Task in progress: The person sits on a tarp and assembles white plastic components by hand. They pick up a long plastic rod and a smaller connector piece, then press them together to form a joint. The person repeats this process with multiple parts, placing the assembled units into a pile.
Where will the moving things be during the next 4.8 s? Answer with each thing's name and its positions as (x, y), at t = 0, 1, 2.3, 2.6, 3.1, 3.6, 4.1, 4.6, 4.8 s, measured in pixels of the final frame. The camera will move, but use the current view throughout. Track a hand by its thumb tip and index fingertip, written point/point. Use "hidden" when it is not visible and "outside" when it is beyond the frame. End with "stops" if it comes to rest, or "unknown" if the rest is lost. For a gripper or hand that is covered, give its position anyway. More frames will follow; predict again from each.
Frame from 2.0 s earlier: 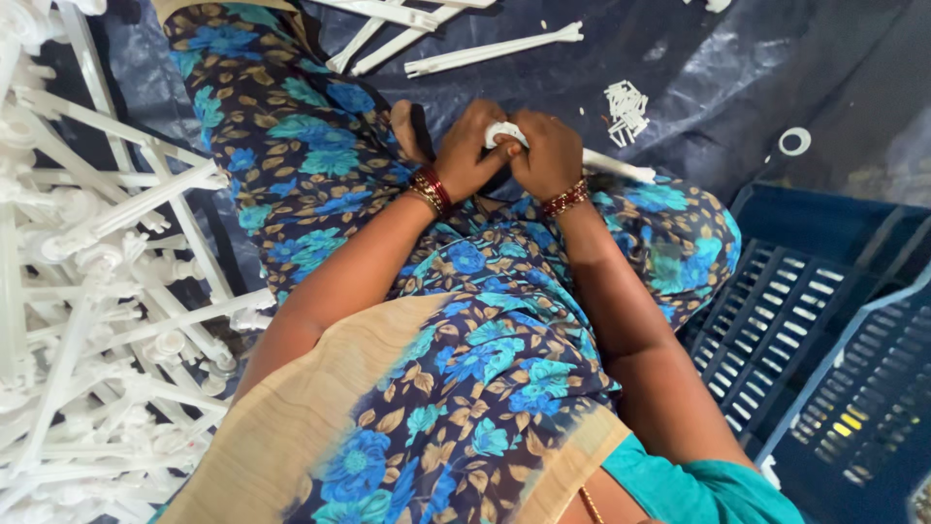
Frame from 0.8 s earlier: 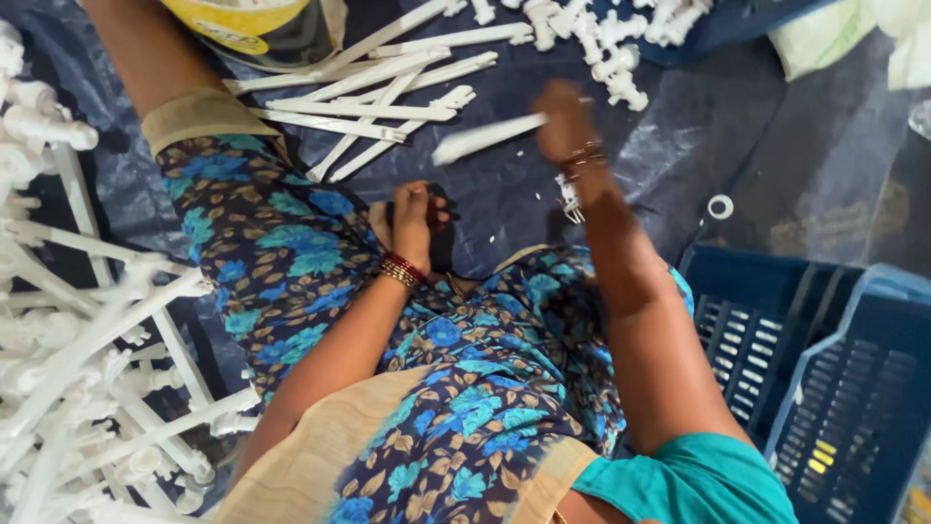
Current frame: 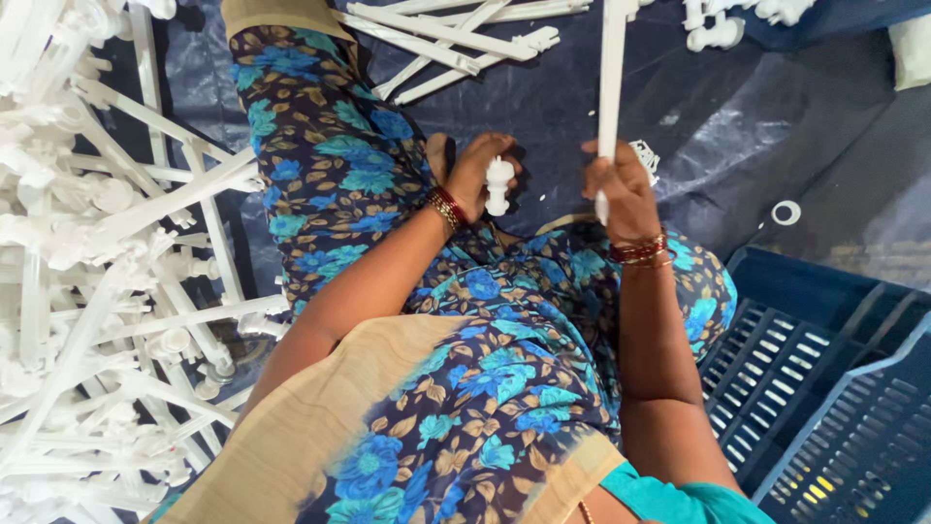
long white plastic rod: (611, 95) (605, 195) (602, 187) (602, 189) (598, 195) (605, 193) stops
small white plastic connector: (499, 185) (505, 163) (506, 169) stops
left hand: (506, 141)/(511, 142) (526, 178)/(523, 154) (532, 177)/(533, 148) (534, 178)/(532, 155) (529, 175)/(522, 157) stops
right hand: (598, 157)/(584, 147) (549, 175)/(551, 156) (543, 171)/(539, 155) stops

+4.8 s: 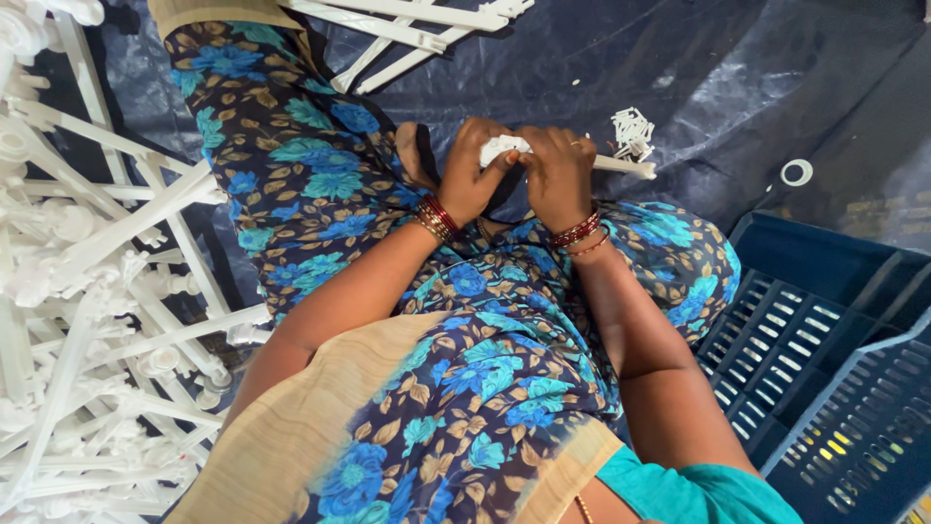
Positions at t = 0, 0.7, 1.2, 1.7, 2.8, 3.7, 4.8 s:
long white plastic rod: (592, 162) (596, 152) (573, 121) (576, 63) (586, 84) (590, 82) (559, 83)
small white plastic connector: (492, 148) (495, 151) (474, 141) stops
tiny white plastic pin: hidden hidden hidden (617, 115) (488, 142) hidden (497, 143)
left hand: (516, 153)/(504, 133) (515, 153)/(505, 136) (489, 130)/(484, 128) (469, 116)/(473, 117) (473, 124)/(480, 127) (477, 133)/(482, 132) (490, 142)/(487, 127)
right hand: (525, 154)/(519, 132) (526, 152)/(519, 136) (545, 135)/(572, 99) (615, 122)/(619, 111) (496, 139)/(501, 134) (491, 145)/(496, 146) (498, 145)/(503, 148)

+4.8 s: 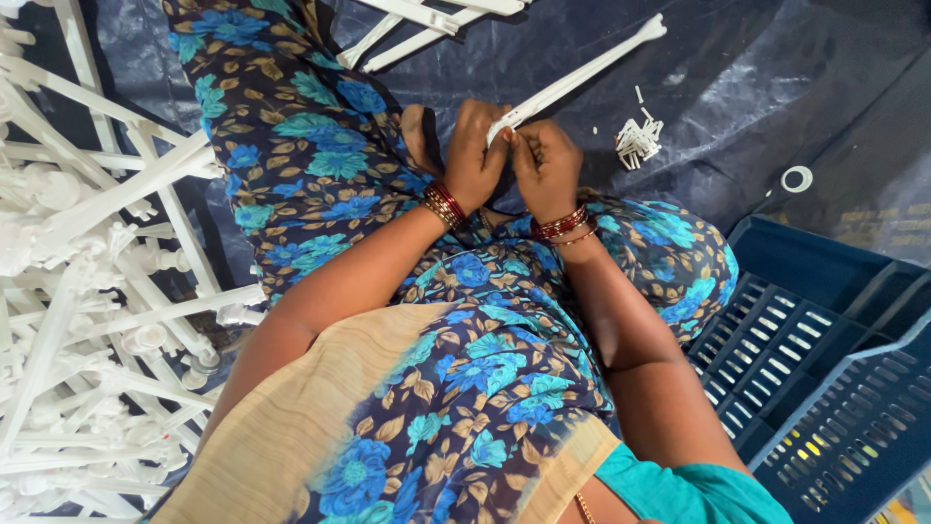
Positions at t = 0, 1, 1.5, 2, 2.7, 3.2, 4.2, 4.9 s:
long white plastic rod: (582, 74) (603, 168) (598, 181) (603, 164) (614, 169) (630, 40) hidden hidden
small white plastic connector: (496, 131) (501, 139) (508, 144) (506, 142) (516, 147) outside hidden hidden
long white plastic rod: hidden hidden hidden hidden hidden hidden outside (537, 19)
tiny white plastic pin: (514, 132) (515, 155) hidden hidden hidden hidden hidden hidden
left hand: (506, 130)/(504, 115) (515, 137)/(516, 135) (535, 166)/(514, 131) (522, 157)/(513, 126) (522, 157)/(525, 131) (452, 75)/(446, 65) (479, 82)/(483, 80) (498, 78)/(511, 61)
right hand: (515, 134)/(519, 138) (501, 163)/(522, 122) (511, 157)/(525, 144) (522, 153)/(529, 127) (530, 154)/(539, 144) (649, 104)/(667, 99) outside (540, 88)/(550, 45)

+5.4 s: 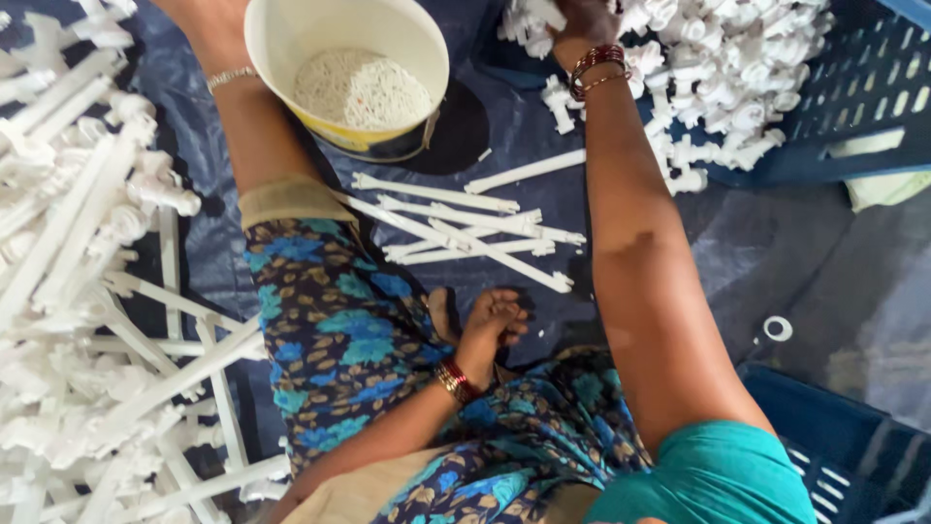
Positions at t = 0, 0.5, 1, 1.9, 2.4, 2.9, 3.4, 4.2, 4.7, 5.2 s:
long white plastic rod: (550, 15) (540, 75) (603, 219) (554, 288) (579, 335) (601, 376) (598, 376) (601, 375) (595, 376) (604, 374)
small white plastic connector: hidden hidden (579, 268) (504, 331) (500, 340) (502, 339) (508, 352) stops
left hand: (510, 307)/(513, 299) (505, 301)/(505, 294) (493, 294)/(499, 291) (508, 323)/(511, 309) (505, 333)/(511, 317) (514, 346)/(517, 329) (529, 366)/(527, 339) stops
right hand: (551, 22)/outside (560, 117)/(574, 99) (586, 287)/(594, 278) (551, 327)/(551, 312) (573, 344)/(577, 308) (551, 359)/(544, 335) (541, 361)/(545, 340) (533, 360)/(534, 345) stops

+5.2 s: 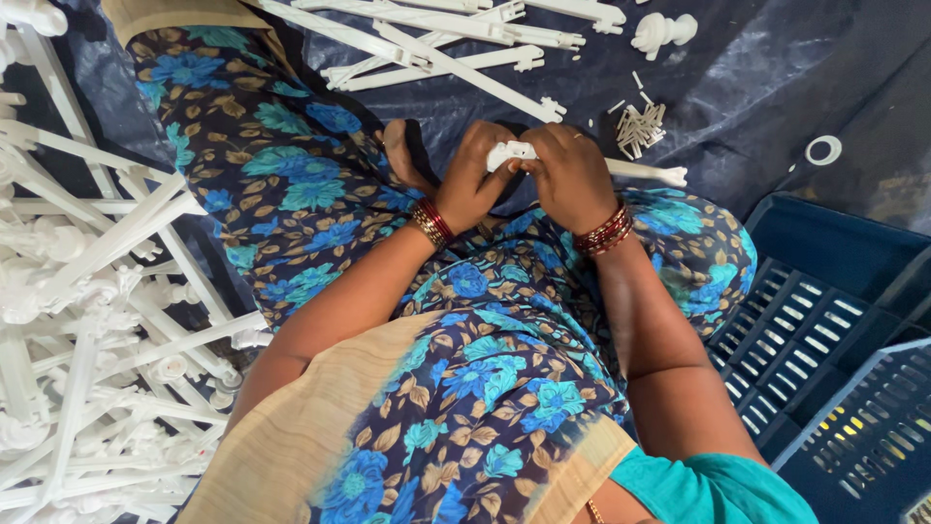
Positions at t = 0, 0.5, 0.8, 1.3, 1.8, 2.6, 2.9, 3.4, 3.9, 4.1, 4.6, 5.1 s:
long white plastic rod: (604, 166) (569, 96) (554, 52) (565, 49) (571, 58) (545, 71) (546, 70) (552, 76) (566, 121) (565, 152) (557, 171) (556, 174)
small white plastic connector: (499, 156) (465, 126) (455, 137) (460, 135) (464, 139) (454, 129) (449, 130) (449, 135) (453, 130) (459, 138) stops
tiny white plastic pin: hidden hidden (617, 83) (483, 125) hidden hidden hidden hidden (471, 145) (466, 158) hidden hidden
left hand: (516, 160)/(511, 137) (470, 115)/(472, 114) (443, 104)/(450, 101) (449, 109)/(457, 109) (458, 119)/(463, 117) (463, 126)/(457, 116) (459, 123)/(454, 113) (458, 126)/(457, 120) (462, 130)/(465, 126) (467, 137)/(468, 136) (485, 149)/(466, 132) (489, 149)/(466, 130)
right hand: (524, 160)/(525, 142) (612, 97)/(645, 71) (615, 95)/(625, 82) (488, 134)/(492, 122) (465, 134)/(471, 132) (476, 134)/(478, 135) (479, 141)/(479, 153) (480, 135)/(477, 150) (457, 160)/(489, 127) (457, 174)/(476, 129) (476, 158)/(477, 139) (479, 150)/(477, 136)

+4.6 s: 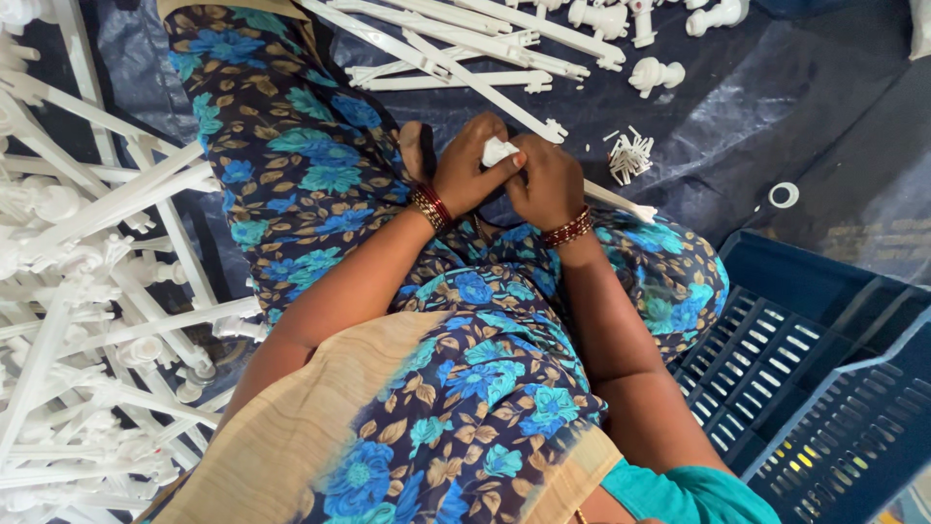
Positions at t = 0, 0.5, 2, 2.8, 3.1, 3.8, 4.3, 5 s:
long white plastic rod: (586, 186) (583, 189) (671, 356) hidden hidden hidden hidden hidden
small white plastic connector: (496, 151) (498, 153) (562, 347) hidden hidden hidden hidden hidden
left hand: (522, 159)/(502, 142) (523, 160)/(502, 140) (554, 362)/(575, 332) (251, 208)/(128, 179) (208, 112)/(129, 69) (191, 118)/(165, 96) (201, 72)/(196, 68) (411, 134)/(404, 120)
right hand: (510, 167)/(514, 148) (513, 160)/(512, 146) (569, 361)/(592, 336) (680, 253)/(699, 240) (687, 226)/(705, 217) (753, 240)/(752, 249) (803, 259)/(837, 269) (596, 181)/(615, 184)

